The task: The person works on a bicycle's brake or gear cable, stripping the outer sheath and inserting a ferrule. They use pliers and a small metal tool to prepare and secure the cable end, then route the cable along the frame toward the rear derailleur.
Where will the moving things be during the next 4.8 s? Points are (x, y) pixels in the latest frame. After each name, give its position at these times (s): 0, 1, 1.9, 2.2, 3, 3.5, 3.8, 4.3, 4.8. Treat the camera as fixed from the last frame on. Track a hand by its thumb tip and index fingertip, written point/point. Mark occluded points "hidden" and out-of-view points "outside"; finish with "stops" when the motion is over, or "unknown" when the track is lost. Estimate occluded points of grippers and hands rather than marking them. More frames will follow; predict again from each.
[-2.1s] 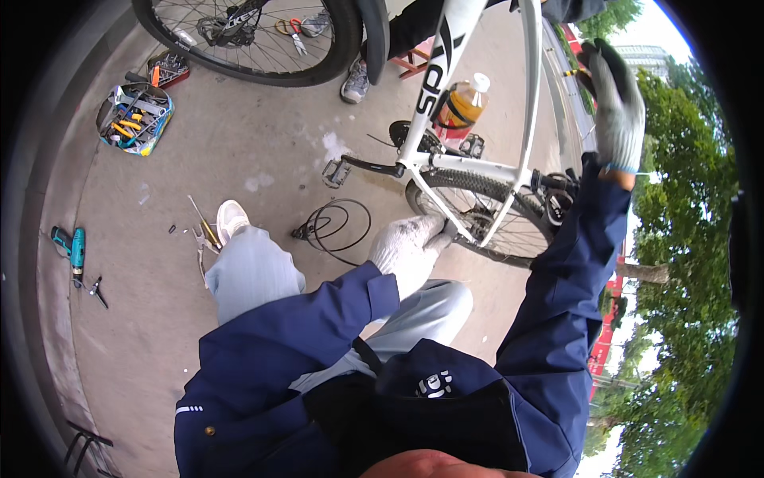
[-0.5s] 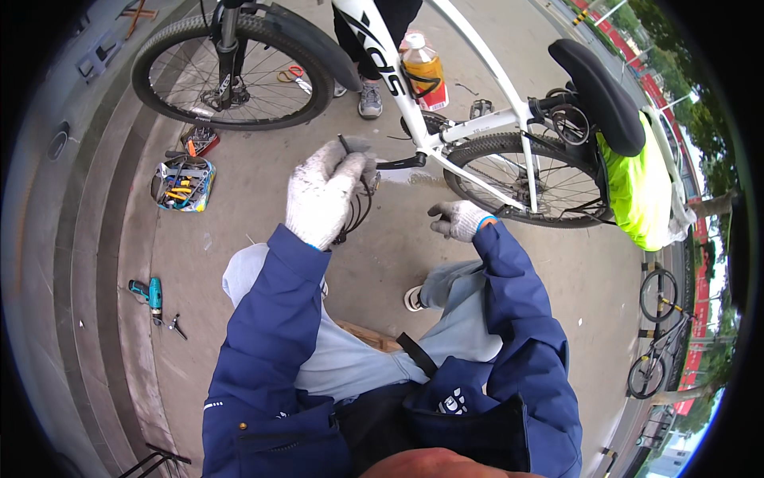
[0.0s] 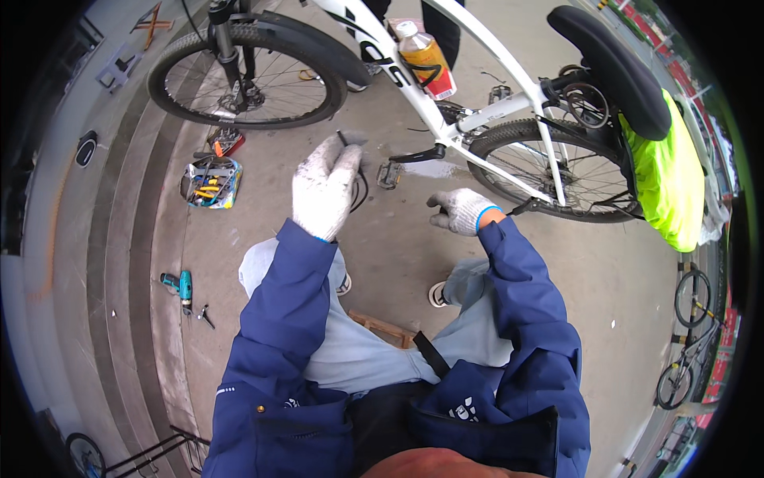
coiled black brake hose with caliper: (357, 191) (347, 206) (354, 200) (340, 194) (340, 191) (350, 208) (349, 218) (354, 215) (360, 215)
blue tub of hand tools: (211, 183) (211, 183) (218, 189) (217, 217) (200, 260) stops
red tin of small metal parts: (226, 140) (226, 140) (226, 140) (226, 140) (225, 141) (222, 201) (228, 210) stops
left hand: (353, 151)/(361, 143) (306, 169)/(304, 160) (218, 209)/(224, 220) (215, 246)/(218, 252) (232, 157)/(228, 154) (236, 220)/(235, 225) (226, 228)/(224, 230) (220, 232)/(216, 227) (218, 227)/(217, 226)
right hand: (435, 220)/(435, 203) (384, 184)/(384, 173) (385, 201)/(385, 201) (366, 190)/(368, 192) (362, 199)/(361, 196) (376, 210)/(375, 208) (380, 220)/(377, 218) (383, 220)/(380, 218) (392, 223)/(391, 220)

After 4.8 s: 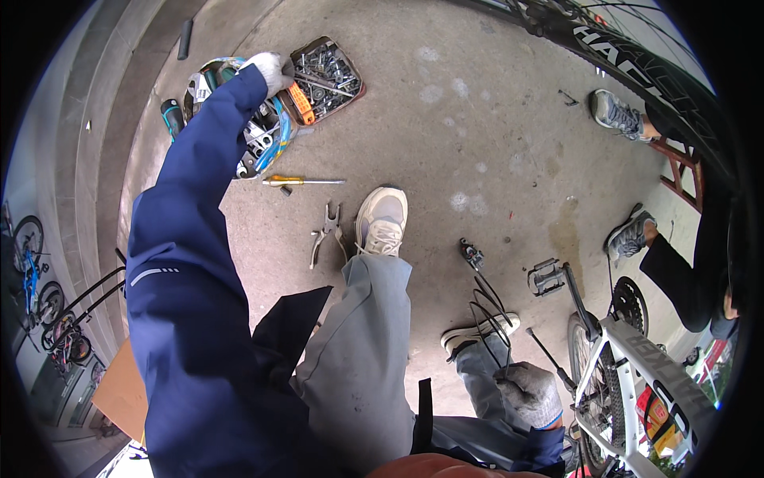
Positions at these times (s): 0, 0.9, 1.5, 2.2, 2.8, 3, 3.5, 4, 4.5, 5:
coiled black brake hose with caliper: (488, 306) (491, 305) (516, 293) (496, 248) (502, 235) (510, 234) (540, 239) (536, 243) (533, 238) (531, 233)
bicycle pedal and crank arm: (546, 277) (546, 277) (546, 277) (546, 277) (546, 277) (546, 277) (546, 277) (544, 274) (568, 319) (573, 402)
small silver hex key: hidden hidden hidden (490, 234) (502, 229) (510, 230) hidden hidden hidden hidden
left hand: (288, 81)/(287, 75) (283, 88)/(283, 86) (476, 273)/(480, 265) (488, 244)/(479, 229) (490, 237)/(492, 227) (501, 237)/(503, 225) (533, 241)/(533, 227) (524, 241)/(525, 230) (523, 233)/(525, 224) (520, 235)/(521, 226)
right hand: (501, 384)/(503, 377) (503, 385)/(504, 375) (510, 353)/(512, 343) (520, 258)/(521, 244) (487, 237)/(495, 234) (468, 300)/(468, 286) (557, 316)/(561, 301) (544, 283)/(557, 264) (566, 314)/(581, 299) (573, 392)/(578, 382)

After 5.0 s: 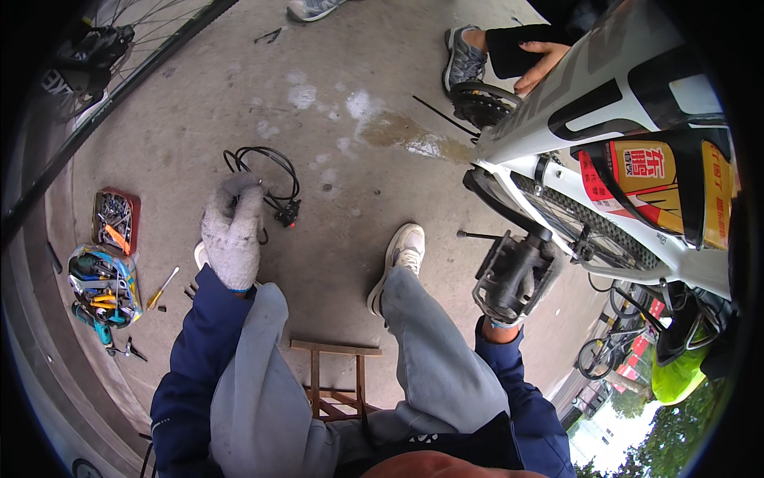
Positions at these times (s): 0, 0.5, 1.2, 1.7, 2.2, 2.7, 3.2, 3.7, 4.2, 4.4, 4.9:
coiled black brake hose with caliper: (267, 176) (289, 158) (324, 151) (319, 157) (338, 194) (358, 218) (366, 224) (365, 222) (371, 218) (373, 224) (369, 225)
black cable housing: (444, 116) (444, 116) (441, 147) (436, 151) (433, 152) (433, 153) (434, 161) stops
small silver hex key: hidden hidden (362, 197) (379, 175) (381, 165) (391, 172) (400, 178) (410, 185) stops
left hand: (250, 191)/(254, 181) (285, 169)/(283, 162) (344, 208)/(345, 198) (362, 185)/(365, 183) (367, 173)/(373, 176) (374, 178)/(386, 179) (388, 188)/(391, 185) (394, 191)/(396, 187) stops
right hand: (523, 259)/(525, 242) (425, 129)/(427, 118) (415, 158)/(395, 161) (414, 164)/(392, 168) (412, 170)/(394, 171) (419, 181)/(399, 173) (421, 213)/(410, 201) (414, 226)/(402, 222) (413, 228)/(407, 223) (406, 227)/(399, 220) (410, 220)/(396, 209)

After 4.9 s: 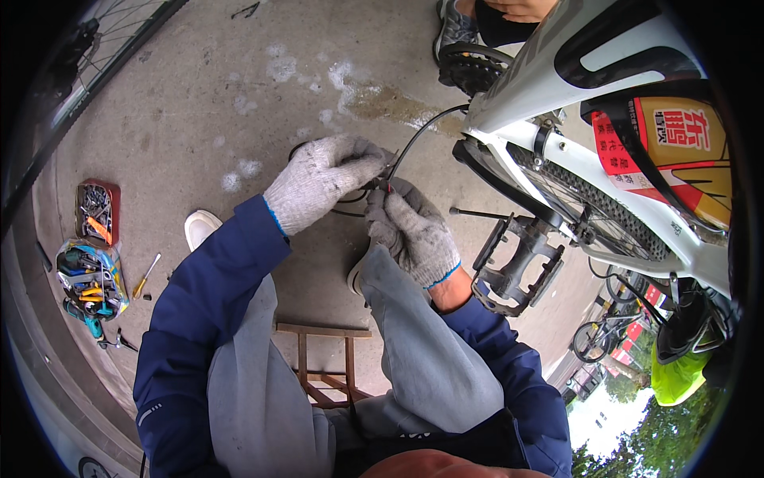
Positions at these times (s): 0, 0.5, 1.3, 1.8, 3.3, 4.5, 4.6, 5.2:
coiled black brake hose with caliper: (349, 201) (346, 201) (347, 199) (304, 155) (309, 131) (300, 129) (301, 125) (318, 136)
small silver hex key: (393, 157) (395, 157) (395, 156) hidden (414, 151) (344, 151) (346, 160) (361, 188)
tiny red cable connector: (389, 189) (390, 188) (390, 187) hidden hidden (369, 168) (368, 165) (359, 165)
left hand: (375, 165)/(380, 160) (377, 166)/(381, 162) (380, 166)/(382, 163) (379, 168)/(382, 164) (393, 170)/(393, 161) (324, 173)/(330, 161) (323, 181)/(330, 168) (325, 206)/(339, 194)
right hand: (394, 196)/(379, 183) (396, 196)/(379, 186) (399, 193)/(379, 183) (398, 189)/(378, 180) (392, 187)/(370, 180) (381, 163)/(364, 161) (381, 162)/(364, 159) (370, 163)/(361, 150)

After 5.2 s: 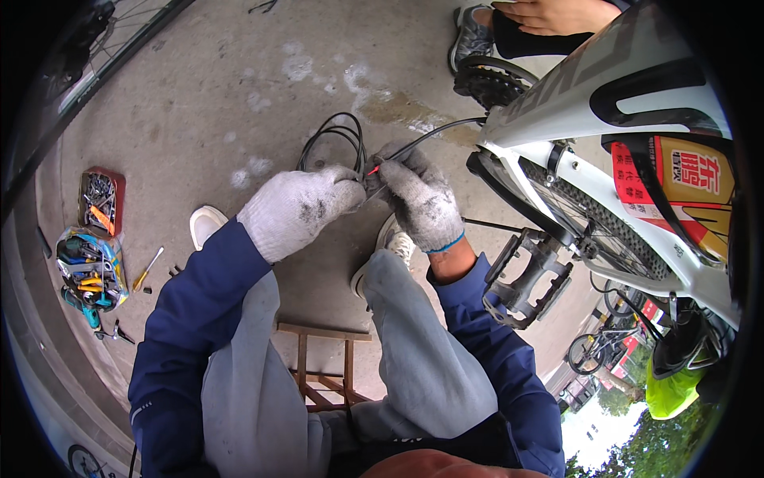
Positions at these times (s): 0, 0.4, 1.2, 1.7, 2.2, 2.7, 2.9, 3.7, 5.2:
small silver hex key: (375, 194) hidden hidden (365, 203) (350, 173) (358, 166) (358, 163) (360, 162) (363, 156)
left hand: (337, 209)/(352, 199) (342, 199)/(359, 192) (357, 193)/(361, 183) (350, 210)/(351, 197) (335, 192)/(335, 185) (344, 193)/(345, 184) (346, 190)/(346, 182) (348, 187)/(348, 180) (351, 180)/(352, 173)
right hand: (385, 169)/(376, 156) (384, 171)/(376, 156) (378, 170)/(377, 165) (380, 167)/(375, 162) (382, 165)/(374, 156) (389, 159)/(368, 153) (387, 161)/(367, 150) (384, 158)/(365, 155) (385, 149)/(363, 151)

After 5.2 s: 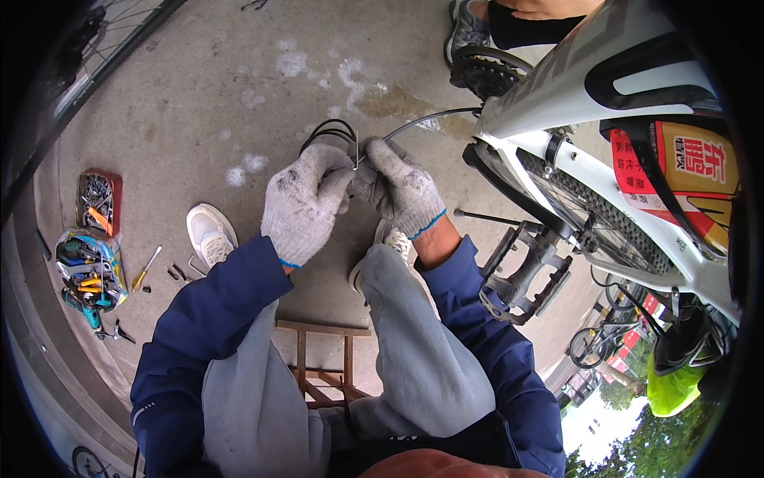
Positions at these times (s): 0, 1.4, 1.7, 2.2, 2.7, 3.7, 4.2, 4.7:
black cable housing: (424, 117) (422, 118) (421, 117) (421, 116) (421, 118) (425, 122) (423, 123) (447, 115)
right hand: (379, 143)/(357, 144) (383, 145)/(358, 145) (387, 147)/(358, 143) (392, 148)/(359, 148) (389, 146)/(351, 144) (395, 138)/(386, 131) (381, 157)/(369, 150) (387, 172)/(365, 146)

